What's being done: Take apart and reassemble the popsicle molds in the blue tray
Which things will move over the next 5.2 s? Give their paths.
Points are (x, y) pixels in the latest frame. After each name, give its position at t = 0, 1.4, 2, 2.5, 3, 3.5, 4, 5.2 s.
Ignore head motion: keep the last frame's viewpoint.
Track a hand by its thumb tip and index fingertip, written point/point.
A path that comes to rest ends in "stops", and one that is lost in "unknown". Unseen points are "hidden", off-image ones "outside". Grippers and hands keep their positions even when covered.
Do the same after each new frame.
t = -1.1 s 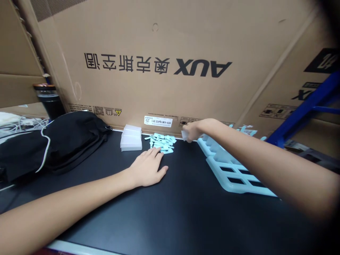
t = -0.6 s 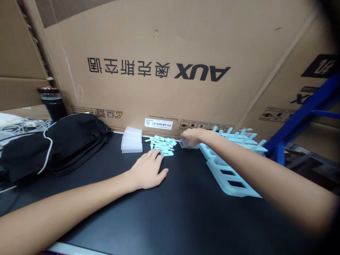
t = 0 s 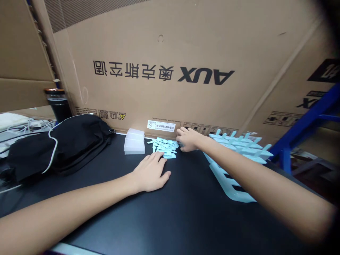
translucent popsicle mold cup: hidden (252, 166) (280, 154) (182, 147) (174, 137) (185, 146) (192, 151) (199, 153)
blue popsicle stick with lid: hidden (255, 159) (297, 147) (174, 147) (167, 141) hidden hidden hidden
left hand: (170, 172)/(167, 161) (177, 172)/(176, 165) (176, 170)/(175, 165) (173, 168)/(168, 169) (173, 168)/(168, 168) (174, 168)/(169, 168) (174, 168)/(170, 167) (199, 160)/(196, 154)
right hand: (181, 149)/(179, 142) (237, 165)/(252, 178) (264, 153)/(273, 157) (173, 152)/(177, 141) (167, 146)/(173, 138) (186, 154)/(185, 146) (195, 157)/(190, 151) unknown

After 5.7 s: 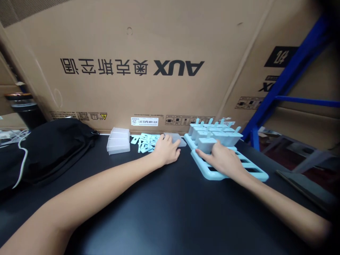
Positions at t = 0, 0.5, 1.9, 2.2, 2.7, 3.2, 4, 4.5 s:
translucent popsicle mold cup: (205, 147) (207, 145) (175, 140) (179, 152) (180, 152) stops
blue popsicle lid: hidden hidden hidden hidden (147, 136) (153, 131) (149, 127) (146, 139)
left hand: (181, 149)/(177, 143) (160, 168)/(158, 162) (155, 168)/(154, 165) (152, 142)/(149, 139) (147, 137)/(147, 135) (151, 134)/(152, 133) (142, 128)/(146, 125) (145, 142)/(145, 140)
right hand: (197, 150)/(212, 147) (199, 146)/(219, 137) (174, 148)/(169, 138) (179, 161)/(175, 150) (181, 155)/(179, 150) (171, 140)/(166, 130) (159, 130)/(158, 131) (180, 185)/(173, 183)

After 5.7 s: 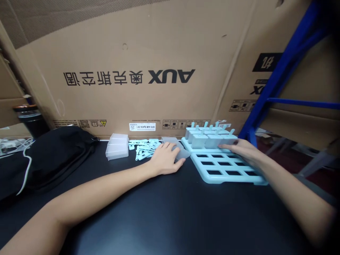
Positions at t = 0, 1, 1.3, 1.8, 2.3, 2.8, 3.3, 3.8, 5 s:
translucent popsicle mold cup: hidden (249, 125) (181, 127) (157, 131) (164, 130) (168, 139) stops
blue popsicle stick with lid: hidden (267, 110) (172, 120) (148, 134) hidden hidden hidden hidden hidden
left hand: (185, 159)/(179, 152) (161, 171)/(163, 169) (149, 171)/(151, 168) (149, 170)/(149, 167) (156, 164)/(155, 159) (164, 154)/(163, 151) (163, 152)/(161, 149) (164, 153)/(162, 149) (145, 176)/(145, 176)

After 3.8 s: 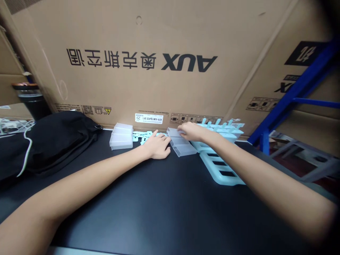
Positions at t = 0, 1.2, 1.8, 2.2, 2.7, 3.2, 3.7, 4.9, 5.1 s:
translucent popsicle mold cup: hidden (226, 142) (241, 132) (176, 133) (159, 125) (185, 131) (182, 137) (181, 142) (181, 142)
blue popsicle stick with lid: hidden (229, 135) (251, 121) (167, 131) (154, 128) hidden hidden hidden hidden
left hand: (171, 148)/(169, 144) (151, 170)/(151, 170) (150, 176)/(149, 177) (150, 176)/(149, 176) (151, 175)/(149, 176) (151, 175)/(148, 176) (151, 175)/(149, 176) (152, 175)/(150, 175) (160, 167)/(160, 165)
right hand: (182, 133)/(178, 132) (215, 144)/(228, 152) (230, 131)/(248, 129) (174, 136)/(172, 128) (148, 134)/(156, 123) (185, 136)/(182, 126) (183, 141)/(179, 131) (235, 127)/(225, 127) (225, 135)/(217, 136)

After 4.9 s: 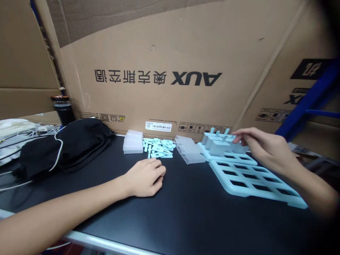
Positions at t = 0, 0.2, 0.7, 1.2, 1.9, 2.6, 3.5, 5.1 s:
translucent popsicle mold cup: (218, 149) (218, 149) (218, 149) (218, 149) (218, 149) (219, 144) (172, 130) hidden
blue popsicle stick with lid: (221, 142) (221, 142) (221, 142) (221, 142) (221, 142) (223, 135) (166, 130) hidden
left hand: (162, 178)/(160, 178) (170, 171)/(169, 169) (181, 161)/(180, 156) (182, 162)/(181, 156) (182, 162)/(179, 158) (168, 170)/(165, 169) stops
right hand: (242, 135)/(233, 135) (233, 143)/(225, 144) (198, 152)/(192, 150) (195, 151)/(187, 147) (214, 143)/(226, 140) (213, 146)/(222, 148) (164, 135)/(170, 128) unknown

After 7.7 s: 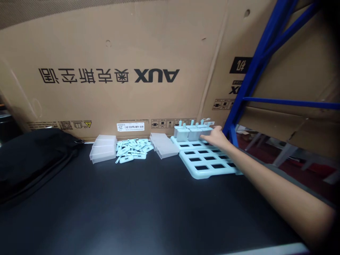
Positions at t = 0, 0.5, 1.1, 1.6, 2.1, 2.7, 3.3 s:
translucent popsicle mold cup: (206, 134) (206, 133) (184, 119) (149, 130) (153, 124) (135, 127) (156, 130)
blue popsicle stick with lid: (207, 127) (207, 125) (177, 111) (142, 132) hidden hidden hidden
right hand: (200, 135)/(214, 128) (200, 135)/(210, 132) (175, 122)/(174, 119) (138, 137)/(146, 131) (150, 130)/(151, 124) (127, 131)/(133, 127) (155, 135)/(151, 128)

